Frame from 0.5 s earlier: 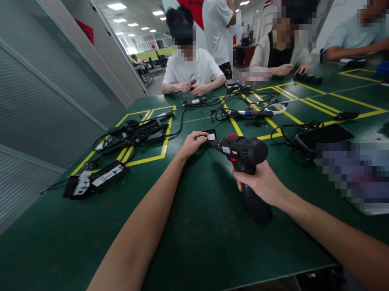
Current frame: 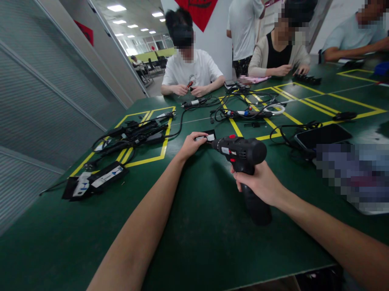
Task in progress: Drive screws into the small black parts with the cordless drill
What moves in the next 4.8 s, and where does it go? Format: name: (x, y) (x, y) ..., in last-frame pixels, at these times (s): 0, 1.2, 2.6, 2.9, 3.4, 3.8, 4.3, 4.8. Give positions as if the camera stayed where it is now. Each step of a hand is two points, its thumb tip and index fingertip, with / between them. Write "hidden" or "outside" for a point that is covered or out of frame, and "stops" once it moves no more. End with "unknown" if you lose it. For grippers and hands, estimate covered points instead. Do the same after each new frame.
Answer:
black cordless drill: (243, 161) (243, 161) (243, 161) (243, 161) (243, 161) (243, 161) (243, 161) (238, 170)

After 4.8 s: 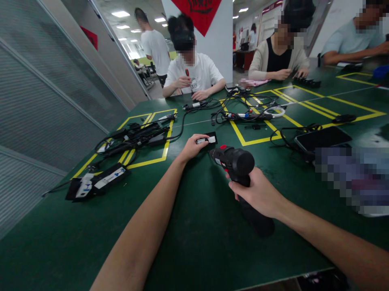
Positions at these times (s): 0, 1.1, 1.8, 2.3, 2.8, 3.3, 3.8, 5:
black cordless drill: (239, 172) (215, 194) (221, 201) stops
left hand: (208, 142)/(209, 138) (209, 145)/(210, 137) (225, 149)/(226, 138) (244, 175)/(255, 154) (211, 149)/(210, 139) (208, 149)/(204, 138) (209, 144)/(207, 132) (211, 146)/(212, 137)
right hand: (230, 183)/(228, 175) (220, 211)/(220, 177) (231, 167)/(234, 153) (238, 152)/(234, 140) unknown

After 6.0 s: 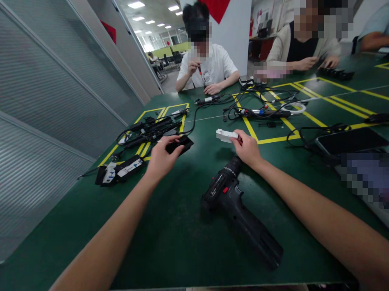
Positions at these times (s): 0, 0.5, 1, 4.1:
small black plastic housing: (181, 145) (147, 175) (65, 248) (65, 248)
small white insert piece: (227, 136) (229, 135) (216, 143) (77, 223)
right hand: (232, 139)/(231, 134) (233, 139)/(232, 134) (223, 147)/(220, 142) (209, 152)/(203, 144)

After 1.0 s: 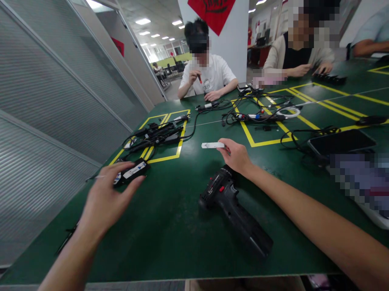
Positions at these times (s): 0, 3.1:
small white insert piece: (213, 145) (91, 214)
left hand: (140, 181)/(135, 165) (176, 178)/(172, 160)
right hand: (220, 149)/(217, 144) (207, 154)/(201, 147)

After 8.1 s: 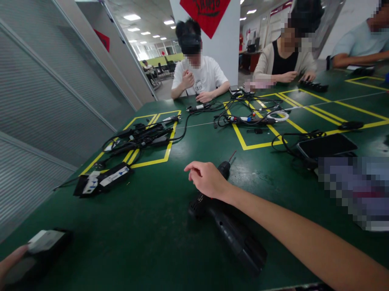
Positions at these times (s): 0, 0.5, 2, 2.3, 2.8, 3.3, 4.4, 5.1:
black cordless drill: (216, 212) (216, 212) (216, 212) (216, 212) (216, 212) (211, 211) (153, 177) (172, 189)
right hand: (192, 171)/(183, 173) (192, 172)/(183, 173) (221, 144)/(219, 141) (221, 144)/(219, 141) (222, 141)/(221, 137) (225, 238)/(223, 195) (219, 145)/(221, 135) (219, 146)/(219, 137)

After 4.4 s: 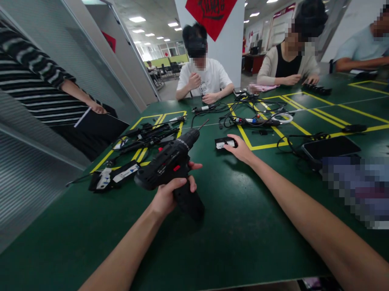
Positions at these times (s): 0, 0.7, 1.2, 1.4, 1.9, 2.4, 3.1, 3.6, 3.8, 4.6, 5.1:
black cordless drill: (176, 171) (194, 182) (196, 182) (196, 182) (195, 181) (195, 181) (195, 180) (196, 180) (196, 180) (195, 178) (191, 174)
left hand: (187, 179)/(194, 165) (202, 191)/(210, 180) (204, 189)/(212, 181) (204, 189)/(212, 181) (204, 190)/(211, 183) (205, 189)/(212, 182) (205, 187)/(211, 182) (205, 187)/(210, 181) (205, 187)/(211, 182) (207, 184)/(211, 180) (203, 177)/(207, 174)
right hand: (226, 145)/(228, 135) (226, 146)/(226, 137) (226, 146)/(225, 137) (225, 147)/(224, 138) (224, 147)/(224, 138) (223, 147)/(224, 138) (223, 147)/(223, 138) (223, 147)/(223, 138) (223, 147)/(223, 138) (222, 146)/(222, 138) (220, 143)/(219, 135)

